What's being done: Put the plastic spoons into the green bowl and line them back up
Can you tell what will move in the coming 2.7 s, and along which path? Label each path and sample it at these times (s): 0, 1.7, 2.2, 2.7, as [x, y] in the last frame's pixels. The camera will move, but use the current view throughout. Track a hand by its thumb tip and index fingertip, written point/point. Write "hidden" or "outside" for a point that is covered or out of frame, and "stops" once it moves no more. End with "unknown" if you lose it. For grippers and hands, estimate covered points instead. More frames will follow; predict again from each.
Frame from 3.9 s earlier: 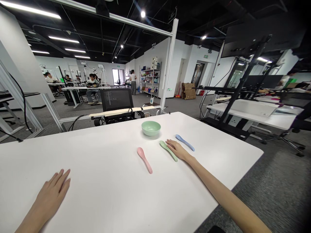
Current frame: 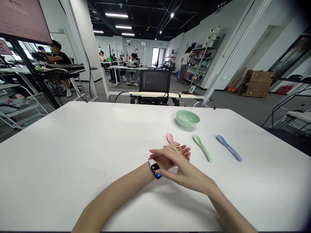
right hand: [155, 170]/[146, 153] [156, 176]/[147, 152] [156, 163]/[148, 150] [156, 175]/[147, 153]

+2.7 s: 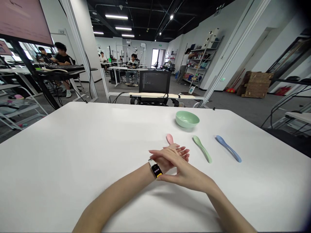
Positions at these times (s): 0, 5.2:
blue plastic spoon: [229, 148] [191, 121]
left hand: [177, 144]/[183, 148] [92, 144]/[97, 138]
right hand: [156, 176]/[146, 153] [197, 118]/[194, 118]

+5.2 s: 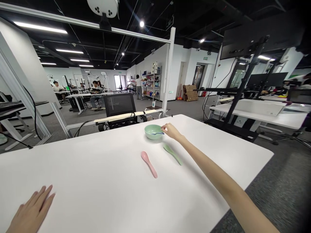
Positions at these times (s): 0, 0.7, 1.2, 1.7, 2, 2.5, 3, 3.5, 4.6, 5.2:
pink plastic spoon: [149, 164] [149, 164] [149, 164] [149, 164] [148, 160] [178, 145] [170, 151] [169, 151] [171, 154] [171, 154]
green plastic spoon: [173, 154] [173, 154] [173, 154] [173, 154] [173, 154] [173, 155] [160, 160] [151, 161] stops
blue plastic spoon: [158, 133] [167, 126] [187, 143] stops
left hand: [43, 211]/[53, 196] [47, 206]/[56, 196] unknown
right hand: [162, 129]/[160, 129] [169, 127]/[168, 128] [188, 144]/[187, 145] [164, 148]/[164, 147] [149, 165]/[146, 159] [178, 148]/[176, 143] [172, 154]/[168, 148] [170, 154]/[167, 146] [191, 145]/[190, 147] [191, 145]/[190, 146]

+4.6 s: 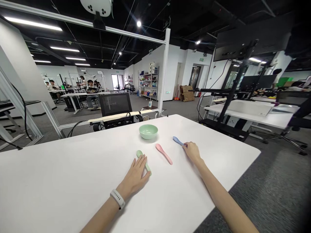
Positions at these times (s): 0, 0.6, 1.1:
left hand: [150, 171]/[148, 158] [150, 172]/[149, 158] [115, 162]/[114, 149]
right hand: [184, 145]/[183, 146] [184, 145]/[184, 146] [182, 143]/[181, 140]

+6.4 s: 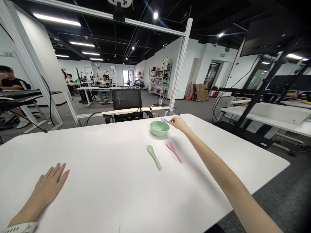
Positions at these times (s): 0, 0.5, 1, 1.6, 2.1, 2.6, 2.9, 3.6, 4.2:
green plastic spoon: [155, 157] [155, 157] [155, 157] [155, 157] [155, 155] [194, 142] stops
blue plastic spoon: [168, 121] [193, 142] [192, 143] [148, 151] [145, 160] [150, 159] stops
right hand: [169, 123]/[170, 124] [193, 143]/[194, 144] [195, 141]/[197, 139] [150, 155]/[152, 156] [155, 157]/[151, 152] [193, 142]/[191, 138] [195, 145]/[193, 143] [192, 140]/[193, 144] [192, 141]/[193, 143]

